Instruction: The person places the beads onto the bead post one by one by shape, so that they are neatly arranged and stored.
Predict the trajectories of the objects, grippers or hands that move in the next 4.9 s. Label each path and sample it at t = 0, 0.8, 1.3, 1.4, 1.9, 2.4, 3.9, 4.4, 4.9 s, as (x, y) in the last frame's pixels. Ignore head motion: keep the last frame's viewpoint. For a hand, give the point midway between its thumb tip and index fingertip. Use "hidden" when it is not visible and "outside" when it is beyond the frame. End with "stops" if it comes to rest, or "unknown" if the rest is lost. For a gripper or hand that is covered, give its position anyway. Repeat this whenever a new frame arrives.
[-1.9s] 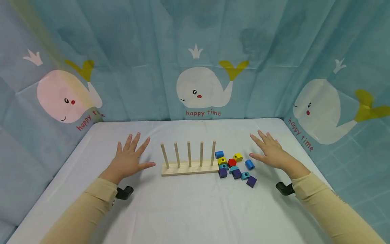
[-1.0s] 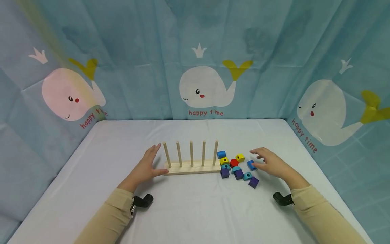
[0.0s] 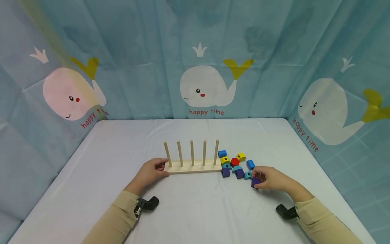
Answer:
purple cube bead: (256, 183) (241, 167) (229, 149) (225, 145) (193, 137) (168, 139) (168, 157) (169, 163) (170, 164)
right hand: (251, 184) (239, 169) (227, 150) (223, 146) (190, 138) (165, 139) (165, 157) (168, 162) (169, 160)

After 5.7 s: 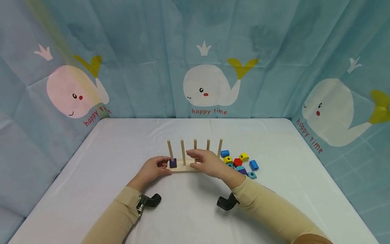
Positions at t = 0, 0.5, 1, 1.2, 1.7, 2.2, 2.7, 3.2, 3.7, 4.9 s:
purple cube bead: (243, 172) (243, 172) (243, 172) (243, 172) (242, 175) (242, 174) (232, 154) (213, 140) (194, 133) (182, 135)
right hand: (183, 160) (219, 161) (240, 170) (240, 172) (241, 177) (238, 176) (228, 157) (210, 142) (189, 135) (179, 135)

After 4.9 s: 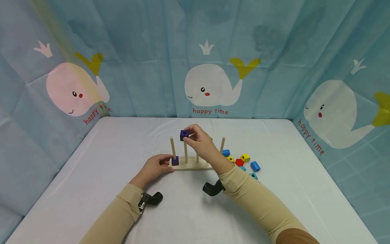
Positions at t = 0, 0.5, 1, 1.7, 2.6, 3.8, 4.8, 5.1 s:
purple cube bead: (184, 136) (184, 138) (185, 146) (184, 135) (171, 135) (174, 156) stops
right hand: (180, 135) (182, 134) (181, 146) (180, 134) (167, 136) (171, 157) (180, 151) (188, 155)

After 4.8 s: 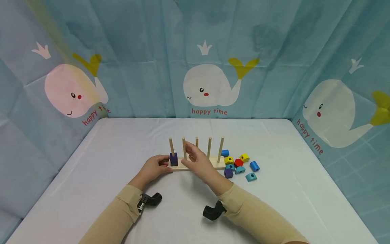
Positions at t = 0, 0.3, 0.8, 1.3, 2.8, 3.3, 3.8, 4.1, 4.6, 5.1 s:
purple cube bead: (229, 174) (229, 174) (229, 174) (229, 173) (221, 168) (205, 157) (184, 148) (175, 139) (170, 136) (169, 139)
right hand: (179, 151) (187, 155) (215, 161) (224, 171) (217, 168) (201, 159) (180, 149) (171, 140) (166, 136) (165, 139)

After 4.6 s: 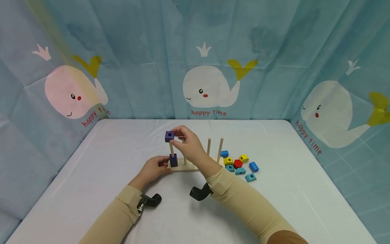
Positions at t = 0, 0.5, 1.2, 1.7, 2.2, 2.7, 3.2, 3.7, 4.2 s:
purple cube bead: (169, 136) (169, 139) (171, 150) (172, 154) stops
right hand: (165, 137) (165, 140) (169, 147) (170, 154) (170, 152) (176, 151) (190, 156) (219, 163) (241, 168)

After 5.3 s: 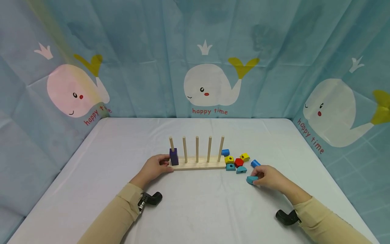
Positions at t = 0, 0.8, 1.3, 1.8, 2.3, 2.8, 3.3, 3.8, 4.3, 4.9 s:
teal half-round bead: (252, 180) (244, 174) (230, 151) (207, 139) (188, 135) (184, 135) (184, 135) (183, 139) (184, 148) (185, 157)
right hand: (249, 182) (240, 176) (226, 152) (203, 140) (186, 136) (181, 135) (180, 136) (183, 137) (183, 149) (184, 157)

